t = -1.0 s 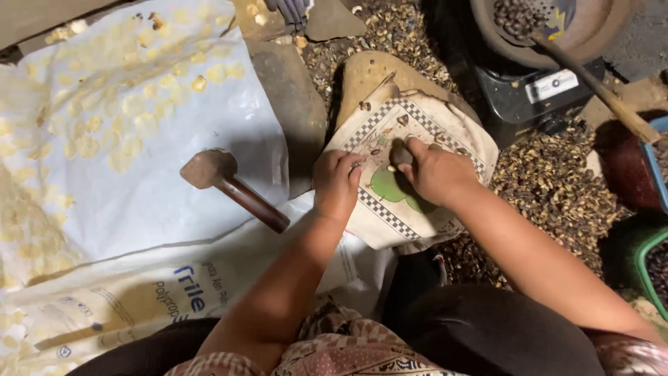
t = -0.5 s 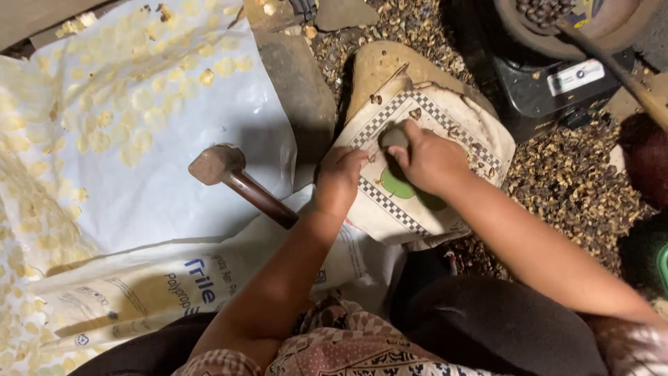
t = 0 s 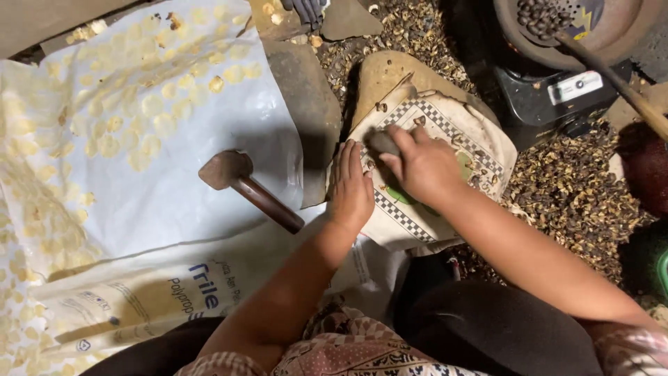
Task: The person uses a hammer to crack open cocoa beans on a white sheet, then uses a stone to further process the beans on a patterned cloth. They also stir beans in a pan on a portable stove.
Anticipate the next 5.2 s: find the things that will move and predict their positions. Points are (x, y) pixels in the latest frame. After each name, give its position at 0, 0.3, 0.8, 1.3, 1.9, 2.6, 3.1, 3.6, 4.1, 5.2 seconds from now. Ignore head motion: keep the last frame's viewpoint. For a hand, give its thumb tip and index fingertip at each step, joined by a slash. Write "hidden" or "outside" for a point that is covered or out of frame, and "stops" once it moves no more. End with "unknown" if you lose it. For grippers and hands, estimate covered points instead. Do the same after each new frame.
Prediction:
round grey stone: (383, 143) (388, 137) (421, 106) stops
black stove knob: (577, 125) (577, 125) (577, 125) (577, 125) (577, 125) (577, 125) (578, 130) (566, 133) (580, 128) (580, 128)
handful of pale shelled beans: hidden hidden hidden (412, 169) (412, 169) (412, 169) (412, 169) (412, 169) (385, 171) (387, 179)
left hand: (367, 172)/(358, 143) (372, 178)/(363, 147) (376, 180)/(366, 148) (408, 195)/(413, 186) (413, 192)/(403, 193) (397, 174)/(407, 172) (375, 159)/(381, 159) (378, 170)/(383, 162) (380, 149)/(382, 151) (389, 157)/(391, 163)
right hand: (383, 159)/(387, 133) (389, 147)/(393, 122) (390, 149)/(390, 138) (412, 186)/(416, 199) (446, 159)/(446, 152) (526, 142)/(523, 138) (591, 144)/(594, 134) (568, 141)/(575, 136) (469, 151)/(470, 148) (432, 183)/(431, 177)

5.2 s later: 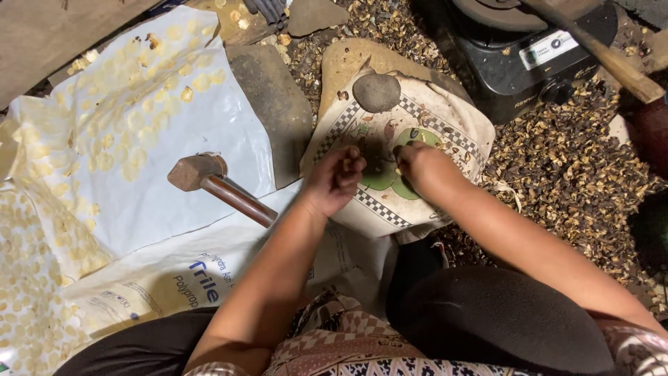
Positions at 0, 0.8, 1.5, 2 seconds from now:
handful of pale shelled beans: (345, 173) (352, 170) (280, 143) hidden
left hand: (348, 150)/(351, 156) (349, 152)/(356, 154) (292, 131)/(309, 119) (172, 145)/(175, 141)
right hand: (402, 170)/(402, 165) (403, 178)/(409, 170) (425, 153)/(411, 120) (228, 185)/(246, 166)

